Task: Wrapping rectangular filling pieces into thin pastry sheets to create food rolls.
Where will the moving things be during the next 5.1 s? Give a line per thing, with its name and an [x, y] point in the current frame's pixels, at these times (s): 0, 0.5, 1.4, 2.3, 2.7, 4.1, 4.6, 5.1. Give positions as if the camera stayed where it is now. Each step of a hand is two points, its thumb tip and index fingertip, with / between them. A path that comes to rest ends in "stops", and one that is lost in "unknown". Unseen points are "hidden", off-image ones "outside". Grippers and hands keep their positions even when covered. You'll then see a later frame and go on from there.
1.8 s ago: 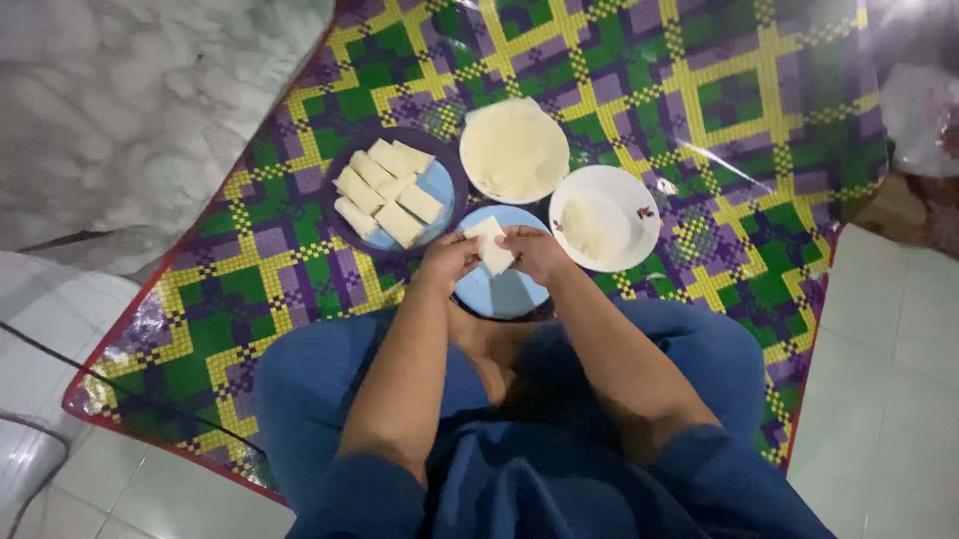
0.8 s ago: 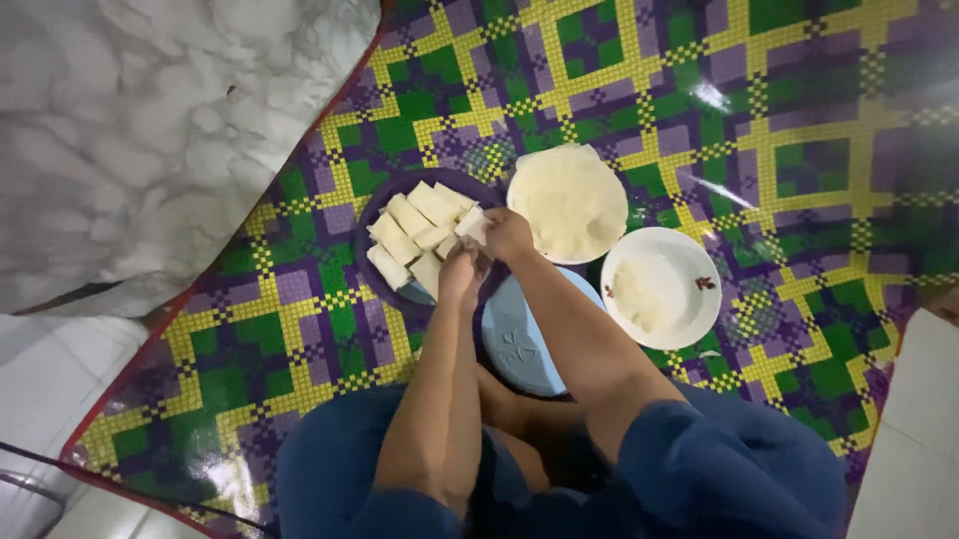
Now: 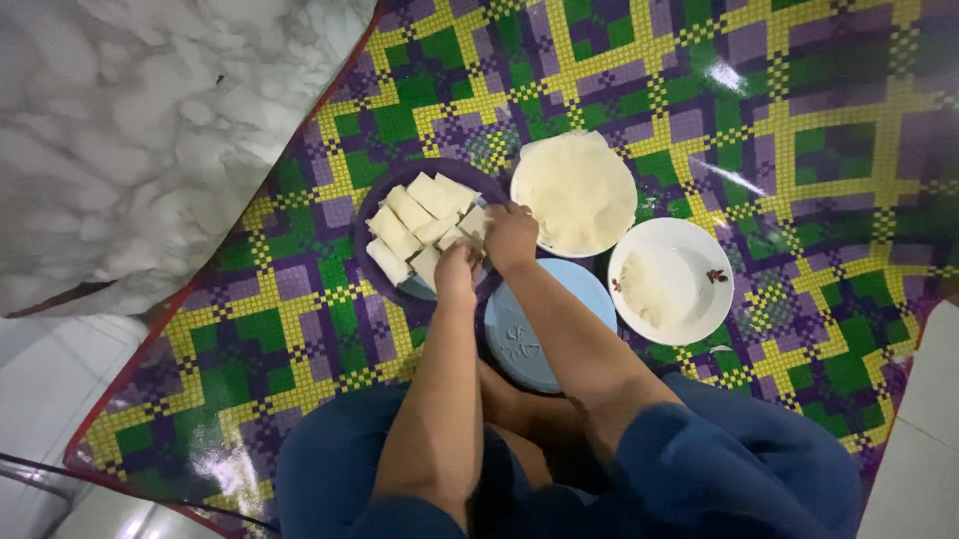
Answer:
folded pastry roll: [477, 223] [505, 243] stops
thin round pastry sheet: [572, 190] [572, 190] [572, 190] [587, 196] [587, 196] [568, 260] [559, 287] [547, 284]
left hand: [479, 263]/[482, 259] [533, 285]/[537, 284] [552, 309]/[555, 303] [574, 294]/[562, 276] [568, 290]/[560, 275] [584, 273]/[571, 280] [558, 306]/[540, 279] [518, 303]/[506, 279]
right hand: [493, 224]/[493, 213] [541, 293]/[538, 285] [584, 316]/[583, 318] [573, 246]/[576, 247] [573, 247]/[576, 251] [572, 300]/[566, 291] [593, 284]/[591, 294] [568, 306]/[581, 287]

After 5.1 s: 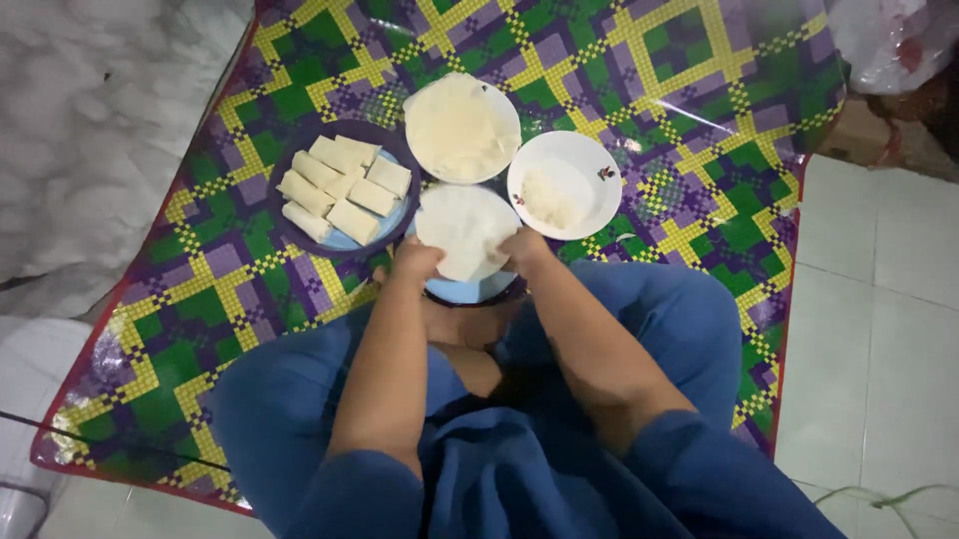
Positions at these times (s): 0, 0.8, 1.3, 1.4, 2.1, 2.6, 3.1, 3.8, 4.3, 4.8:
thin round pastry sheet: [465, 231] [468, 244] [466, 244] [466, 246] [471, 244] [459, 245] [472, 252] [472, 258] [473, 251] [484, 251]
left hand: [440, 252]/[427, 235] [442, 272]/[426, 262] [425, 269]/[425, 267] [420, 268]/[423, 265] [457, 237]/[442, 184] [459, 214]/[461, 206] [457, 215]/[457, 214] [438, 244]/[428, 235] [438, 247]/[427, 222] [479, 226]/[476, 212]
right hand: [489, 246]/[501, 229] [508, 259]/[518, 263] [507, 253]/[515, 256] [508, 255]/[513, 258] [492, 219]/[486, 214] [500, 213]/[501, 187] [480, 267]/[468, 222] [504, 236]/[505, 220] [508, 240]/[504, 210] [523, 205]/[519, 207]

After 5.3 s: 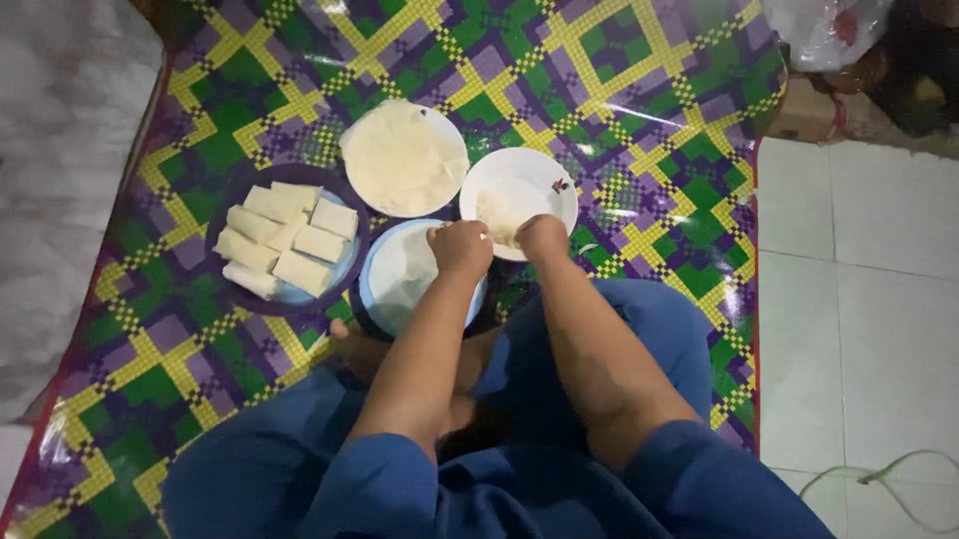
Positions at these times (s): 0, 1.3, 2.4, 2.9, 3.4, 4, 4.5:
pinch of pale shredded filling: [509, 234] [511, 204] [425, 288] [422, 293] stops
left hand: [483, 237]/[486, 234] [506, 201]/[506, 186] [414, 291]/[419, 286] [402, 291]/[408, 294] [401, 297]/[411, 301] [411, 295]/[415, 296] [410, 294]/[417, 292]
right hand: [521, 233]/[520, 232] [522, 191]/[521, 192] [439, 288]/[438, 287] [434, 289]/[436, 286] [434, 281]/[432, 282] [435, 283]/[432, 279] [442, 292]/[445, 294]

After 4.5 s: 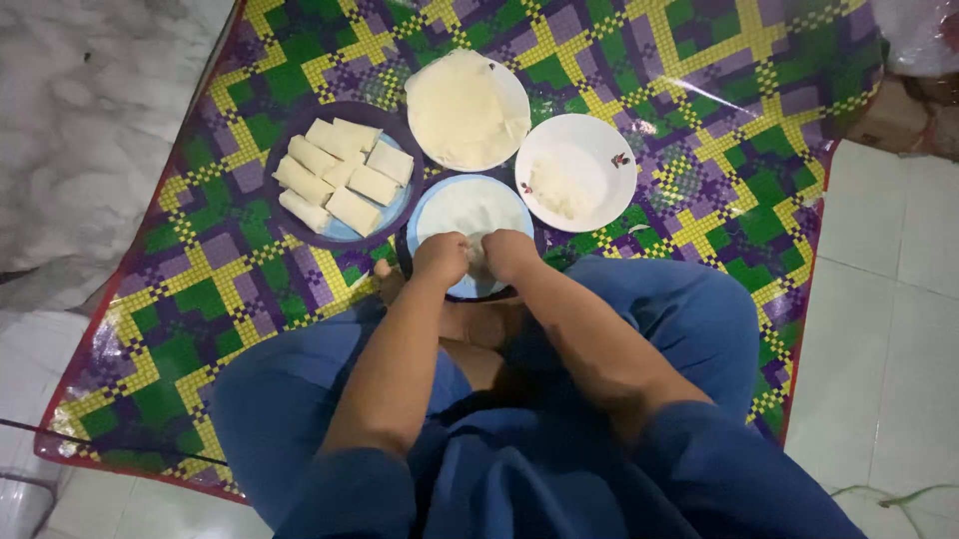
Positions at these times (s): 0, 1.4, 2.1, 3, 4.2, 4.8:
left hand: [462, 250]/[469, 250] [465, 238]/[459, 259] [464, 245]/[458, 253] [465, 240]/[462, 249] [554, 189]/[545, 190] [570, 171]/[566, 163]
right hand: [492, 254]/[494, 256] [480, 243]/[493, 248] [485, 250]/[492, 251] [483, 246]/[485, 240] [554, 196]/[556, 191] [572, 173]/[569, 176]

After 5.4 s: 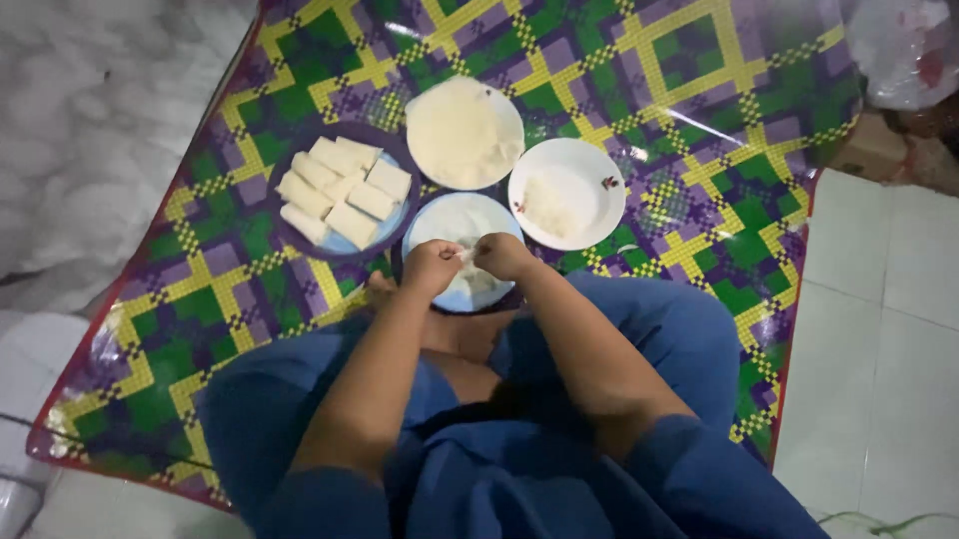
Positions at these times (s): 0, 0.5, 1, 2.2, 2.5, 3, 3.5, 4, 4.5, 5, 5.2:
pinch of pale shredded filling: [466, 256] [464, 266] [466, 270] stops
left hand: [461, 256]/[460, 249] [445, 266]/[450, 260] [445, 268]/[455, 265] [456, 273]/[460, 269] [441, 273]/[449, 268] [440, 275]/[444, 276] [449, 272]/[454, 267] [451, 269]/[461, 268] [450, 264]/[454, 273] [446, 271]/[452, 277] [450, 263]/[448, 270]
right hand: [477, 258]/[477, 257] [484, 266]/[472, 254] [479, 260]/[475, 253] [472, 265]/[475, 268] [492, 272]/[488, 269] [479, 265]/[472, 263] [486, 263]/[479, 265] [479, 259]/[474, 262] [488, 261]/[490, 264] [479, 260]/[486, 259] [486, 266]/[480, 265]

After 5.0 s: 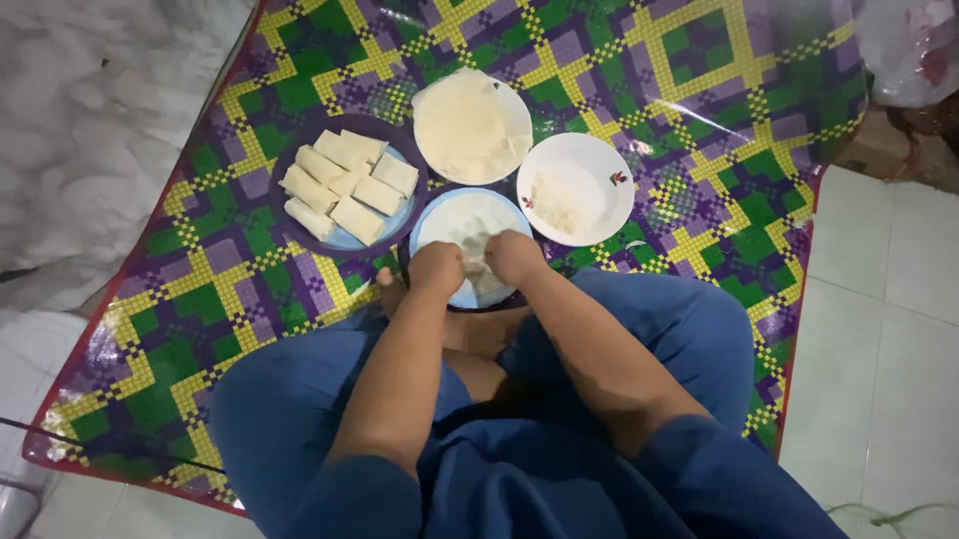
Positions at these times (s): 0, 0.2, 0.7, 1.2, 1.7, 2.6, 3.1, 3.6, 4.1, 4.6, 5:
pinch of pale shredded filling: hidden hidden hidden hidden [558, 206] [572, 198] [553, 190] [483, 251] [476, 258] [477, 262] [500, 245]
left hand: [451, 264]/[457, 270] [456, 256]/[453, 263] [485, 248]/[476, 250] [547, 200]/[537, 211] [557, 214]/[547, 216] [567, 204]/[559, 185] [556, 203]/[556, 176] [467, 257]/[475, 244] [454, 253]/[465, 249] [460, 253]/[468, 252] [492, 239]/[492, 240]
right hand: [484, 253]/[490, 252] [491, 259]/[484, 258] [511, 239]/[512, 238] [574, 219]/[576, 221] [556, 215]/[557, 217] [581, 185]/[585, 183] [563, 183]/[561, 179] [495, 250]/[496, 245] [488, 249]/[491, 244] [486, 254]/[488, 256] [507, 230]/[508, 218]

